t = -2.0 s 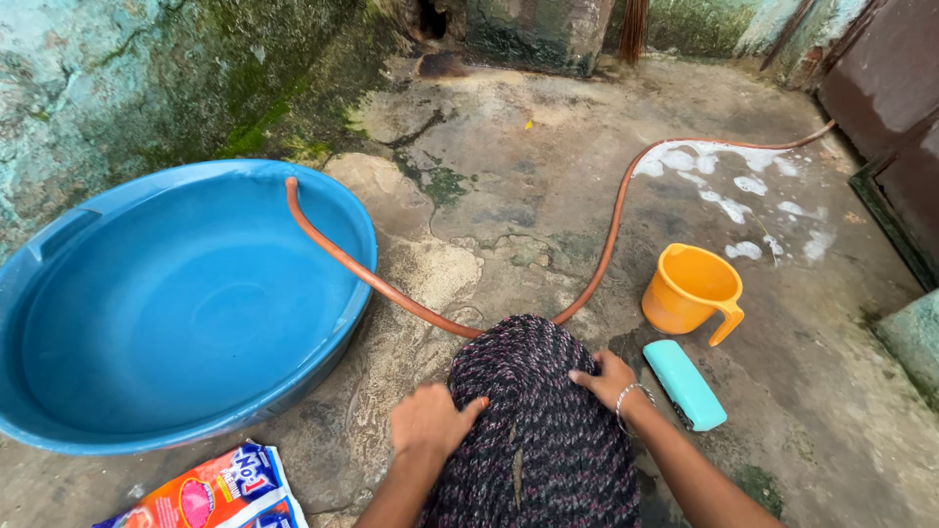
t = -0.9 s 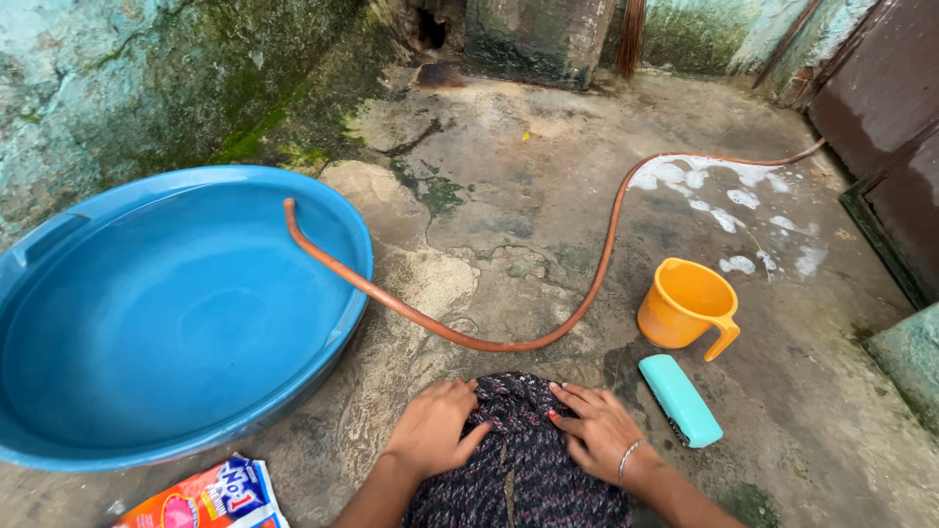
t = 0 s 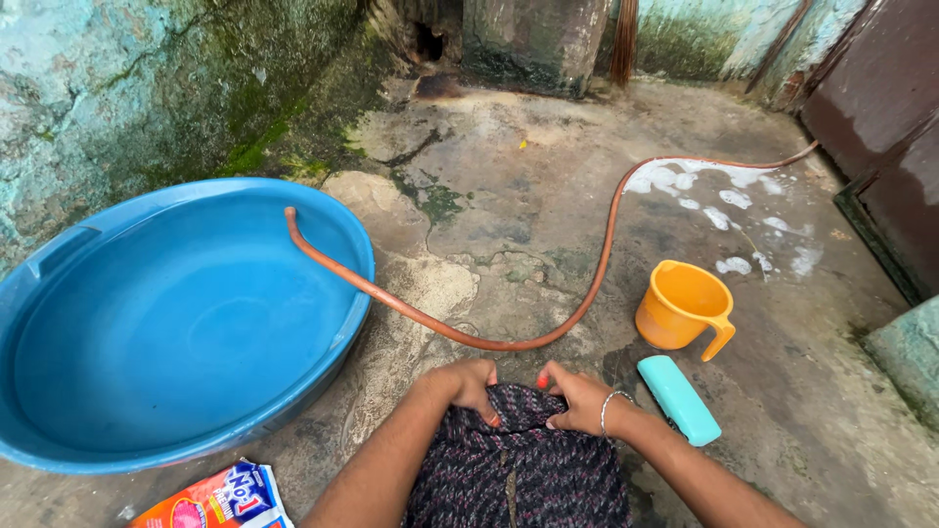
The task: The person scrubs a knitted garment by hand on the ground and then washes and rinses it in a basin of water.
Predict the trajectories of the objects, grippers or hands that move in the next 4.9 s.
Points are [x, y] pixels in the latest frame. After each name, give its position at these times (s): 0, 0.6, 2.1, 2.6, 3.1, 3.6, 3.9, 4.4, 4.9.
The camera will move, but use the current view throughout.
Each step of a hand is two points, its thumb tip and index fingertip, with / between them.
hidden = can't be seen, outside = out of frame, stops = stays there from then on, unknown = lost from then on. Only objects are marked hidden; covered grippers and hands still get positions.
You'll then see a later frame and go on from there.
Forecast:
dark speckled knitted cloth: [516, 463] [500, 460] [501, 446] [470, 455] [476, 459] [492, 462] [482, 451] [487, 456] [493, 444]
left hand: [492, 427]/[489, 392] [469, 454]/[498, 420] [468, 359]/[464, 361] [464, 415]/[446, 367] [465, 396]/[443, 383] [474, 455]/[458, 422] [455, 402]/[447, 419] [457, 385]/[443, 400] [476, 405]/[447, 406]
right hand: [547, 427]/[542, 389] [563, 452]/[525, 416] [501, 355]/[513, 380] [483, 443]/[503, 396] [492, 387]/[518, 388] [499, 456]/[516, 423] [493, 402]/[519, 420] [493, 383]/[524, 409] [508, 386]/[523, 399]

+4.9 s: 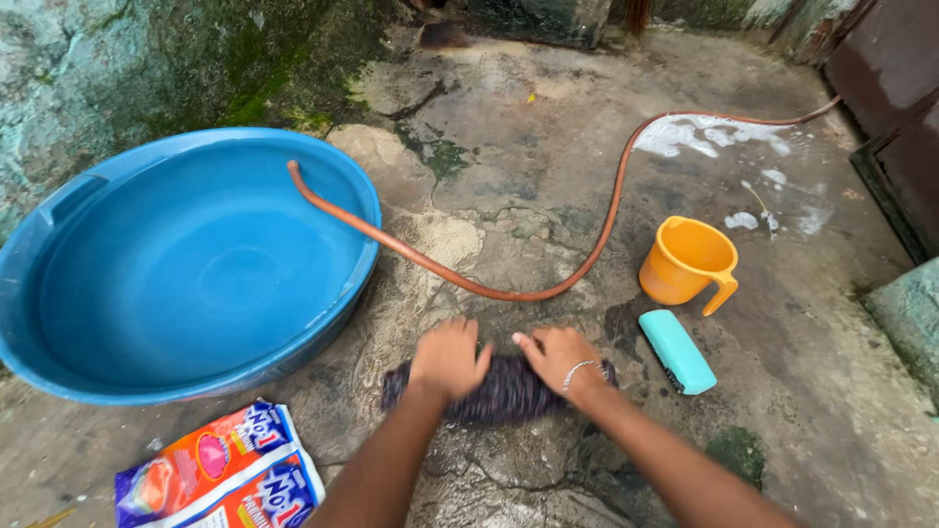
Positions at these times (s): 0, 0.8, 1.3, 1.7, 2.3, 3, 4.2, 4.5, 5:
dark speckled knitted cloth: [502, 390] [501, 400] [506, 397] [534, 397] [515, 371] [559, 385] [596, 344] [561, 255] outside
left hand: [486, 354]/[457, 354] [497, 346]/[480, 366] [495, 328]/[474, 352] [535, 361]/[504, 340] [482, 320]/[451, 281] [484, 351]/[459, 353] [554, 307]/[569, 279] [584, 118]/[599, 80] outside
right hand: [517, 336]/[531, 349] [513, 352]/[524, 360] [508, 337]/[535, 356] [568, 365]/[597, 374] [582, 402]/[593, 407] [676, 375]/[688, 363] [620, 301]/[631, 241] [644, 153]/[667, 70] outside

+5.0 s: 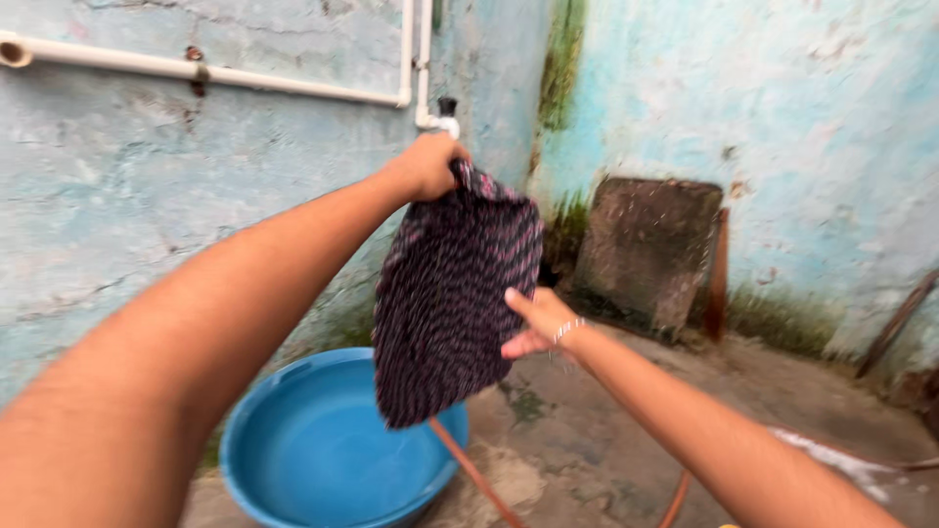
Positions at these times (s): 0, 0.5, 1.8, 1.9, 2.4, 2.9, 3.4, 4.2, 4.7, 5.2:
dark speckled knitted cloth: [455, 293] [345, 387] [332, 426] [326, 420] [332, 428] [332, 428] [332, 428] [332, 428] [359, 427] [353, 447]
orange and blue detergent packet: outside outside outside outside outside outside outside [155, 454] stops
left hand: [456, 193]/[470, 176] [330, 290]/[347, 279] [313, 473]/[312, 459] [317, 472]/[317, 459] outside outside outside [245, 448]/[237, 430] [349, 511]/[345, 483] [358, 444]/[335, 452]
right hand: [505, 295]/[503, 306] [387, 366]/[396, 378] [348, 475]/[355, 462] [334, 483]/[343, 476] outside/[361, 509] outside/[369, 508] outside/[374, 510] [378, 465]/[381, 438] [404, 501]/[403, 492] [400, 489]/[406, 479]

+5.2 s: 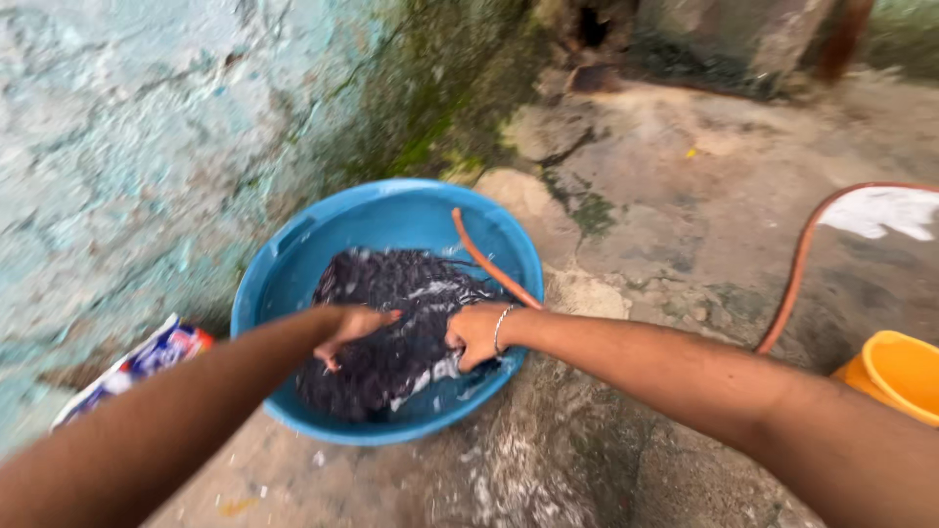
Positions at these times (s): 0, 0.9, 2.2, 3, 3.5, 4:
dark speckled knitted cloth: [396, 326] [412, 353] [411, 318] [398, 313] [408, 316] [406, 330]
left hand: [400, 317]/[373, 322] [346, 275]/[375, 267] [380, 290]/[371, 257] [366, 306]/[343, 278] [389, 313]/[388, 269] [386, 335]/[372, 283]
right hand: [469, 366]/[472, 350] [461, 324]/[477, 287] [453, 381]/[467, 334] [446, 342]/[460, 305] [416, 337]/[427, 287] [416, 331]/[440, 308]

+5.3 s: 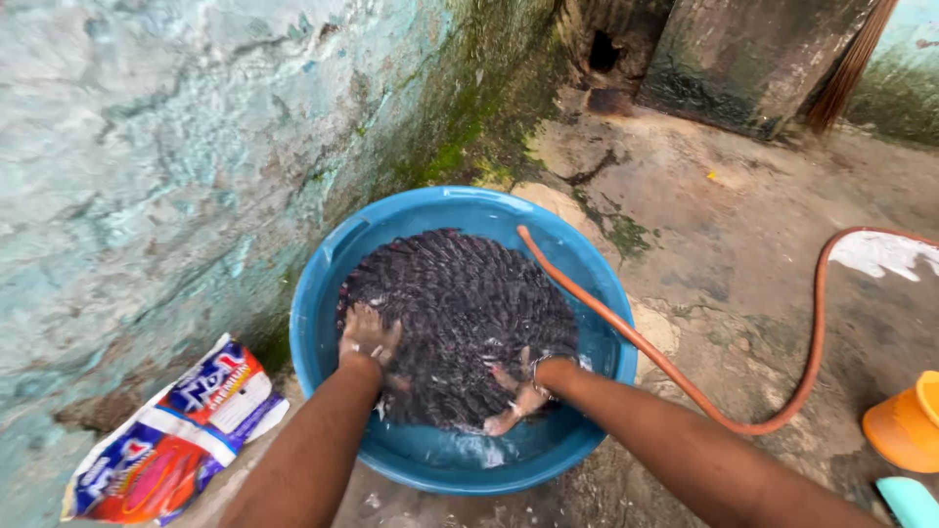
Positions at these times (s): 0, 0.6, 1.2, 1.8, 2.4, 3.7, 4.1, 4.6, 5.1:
dark speckled knitted cloth: [455, 326] [465, 322] [467, 325] [475, 353] [485, 356] [449, 358] [459, 357] [455, 355] [451, 354]
left hand: [405, 383]/[395, 325] [426, 313]/[406, 260] [424, 343]/[396, 285] [418, 299]/[417, 259] [413, 301]/[413, 269] [422, 286]/[419, 292] [455, 360]/[437, 291] [424, 367]/[432, 318] [423, 377]/[418, 363]
right hand: [495, 434]/[504, 378] [447, 358]/[456, 302] [449, 371]/[456, 310] [414, 331]/[417, 283] [412, 333]/[427, 287] [498, 319]/[490, 285] [479, 353]/[478, 297] [454, 391]/[463, 320] [462, 413]/[470, 342]

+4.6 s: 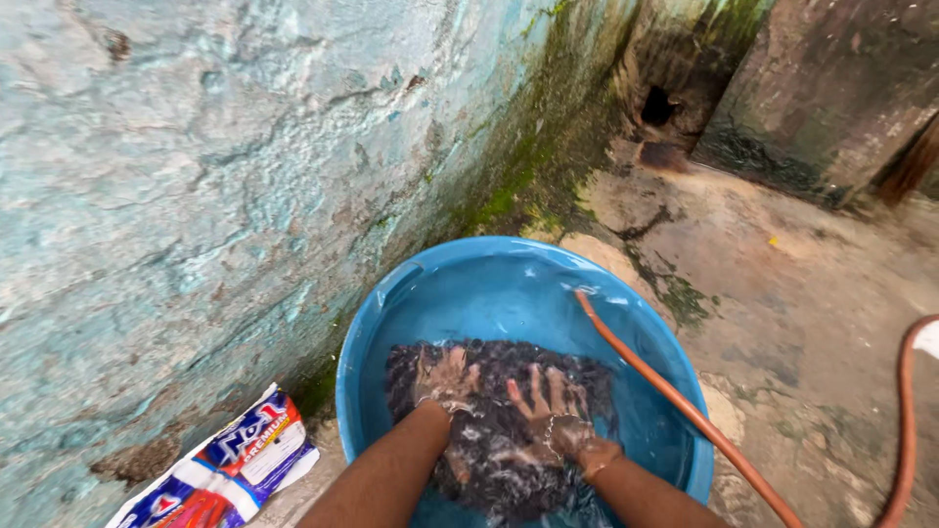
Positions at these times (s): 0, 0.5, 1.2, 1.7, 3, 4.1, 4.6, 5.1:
dark speckled knitted cloth: [499, 415] [498, 417] [513, 418] [503, 419] [510, 410] [525, 387] [494, 355] [512, 367]
left hand: [462, 423]/[474, 369] [469, 443]/[462, 424] [483, 421]/[474, 349] [438, 384]/[466, 363] [438, 395]/[422, 396] [493, 372]/[513, 449] [423, 361]/[416, 336] [434, 377]/[440, 364]
right hand: [497, 459]/[512, 380] [505, 487]/[515, 402] [559, 437]/[547, 384] [569, 439]/[542, 390] [578, 403]/[631, 361] [494, 498]/[518, 429] [556, 392]/[546, 373] [567, 446]/[566, 420]

